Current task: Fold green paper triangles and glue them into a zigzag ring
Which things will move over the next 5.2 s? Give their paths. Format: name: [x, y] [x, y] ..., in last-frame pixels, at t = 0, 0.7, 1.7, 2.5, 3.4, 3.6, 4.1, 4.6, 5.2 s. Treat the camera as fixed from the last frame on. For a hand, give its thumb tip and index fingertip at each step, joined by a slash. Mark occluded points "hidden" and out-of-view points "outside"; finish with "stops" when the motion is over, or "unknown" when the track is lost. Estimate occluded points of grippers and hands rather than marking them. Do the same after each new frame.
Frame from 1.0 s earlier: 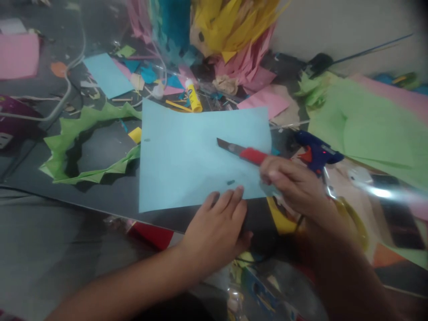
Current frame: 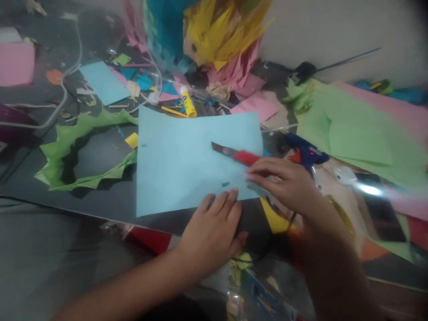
left hand: [247, 230]/[239, 203] [245, 230]/[238, 205] [246, 230]/[239, 203] [246, 230]/[239, 205] [254, 216]/[253, 212] outside [215, 206]/[220, 195] stops
right hand: [245, 174]/[243, 175] [228, 170]/[227, 172] [267, 189]/[270, 194] [276, 248]/[263, 235] [291, 247]/[288, 256] unknown

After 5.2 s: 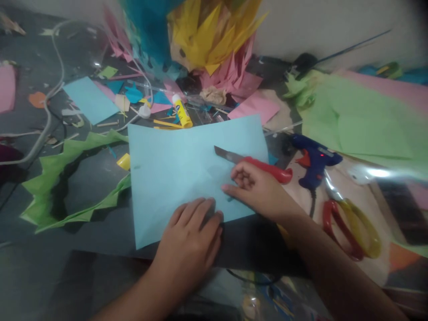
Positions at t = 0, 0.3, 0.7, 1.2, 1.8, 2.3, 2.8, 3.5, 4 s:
left hand: [218, 227]/[224, 214] [217, 227]/[224, 215] [217, 226]/[223, 215] [217, 226]/[223, 215] [217, 226]/[222, 208] [232, 226]/[226, 201] [230, 229]/[225, 206] [236, 248]/[235, 241] [225, 228]/[227, 210]
right hand: [222, 185]/[233, 180] [229, 183]/[233, 179] [228, 184]/[232, 178] [228, 184]/[233, 179] [223, 185]/[232, 177] [228, 188]/[233, 178] [238, 186]/[236, 177] [241, 201]/[231, 189] [255, 183]/[238, 180]

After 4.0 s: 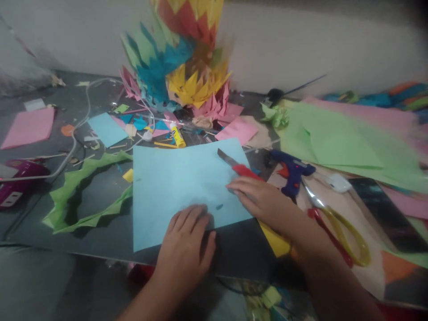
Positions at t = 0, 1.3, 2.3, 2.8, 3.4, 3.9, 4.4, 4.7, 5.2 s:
left hand: [211, 233]/[213, 217] [277, 293]/[258, 245] [227, 242]/[223, 217] [228, 245]/[224, 217] [229, 248]/[226, 217] [229, 247]/[225, 216] [230, 250]/[226, 217] stops
right hand: [236, 191]/[223, 190] [243, 210]/[239, 212] [231, 219]/[219, 209] [230, 218]/[215, 206] [215, 207]/[221, 208] [214, 209]/[222, 201] [217, 208]/[219, 201] [214, 201]/[218, 198] [226, 207]/[221, 210]

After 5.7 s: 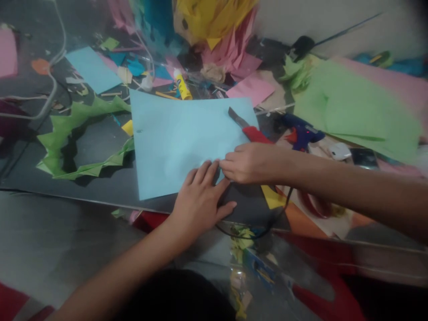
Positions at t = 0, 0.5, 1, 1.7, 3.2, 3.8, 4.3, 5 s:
left hand: [235, 201]/[228, 178] [235, 202]/[229, 175] [234, 203]/[230, 174] [234, 202]/[231, 175] [235, 202]/[233, 174] [235, 201]/[233, 174] [234, 201]/[233, 175] [222, 166]/[225, 163]
right hand: [227, 169]/[234, 172] [224, 168]/[231, 168] [226, 166]/[230, 170] [228, 165]/[225, 167] [240, 150]/[251, 160] [225, 160]/[232, 157] [226, 161]/[228, 152] [230, 146]/[230, 145]

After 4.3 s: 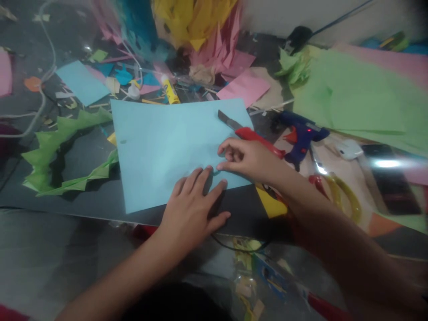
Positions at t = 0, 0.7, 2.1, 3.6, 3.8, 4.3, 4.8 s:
small dark green paper piece: [217, 172] hidden hidden [226, 166] stops
left hand: [227, 210]/[225, 181] [213, 173]/[217, 169] [217, 165]/[219, 163] [212, 163]/[215, 170] [220, 167]/[222, 169] [216, 165]/[216, 169] [215, 162]/[217, 168]
right hand: [216, 168]/[219, 157] [219, 151]/[221, 149] [223, 145]/[224, 148] [227, 167]/[219, 153] stops

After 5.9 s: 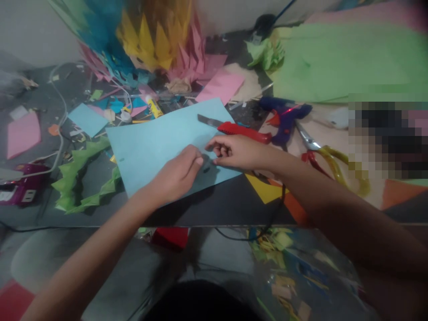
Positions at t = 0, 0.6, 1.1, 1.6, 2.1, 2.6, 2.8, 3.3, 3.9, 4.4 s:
left hand: [202, 160]/[201, 167] [203, 167]/[205, 166] [204, 166]/[204, 167] [204, 166]/[207, 168] [205, 165]/[204, 166] [203, 166]/[205, 169] [199, 160]/[202, 164] [214, 176]/[218, 175] [203, 165]/[209, 167] [203, 165]/[209, 167]

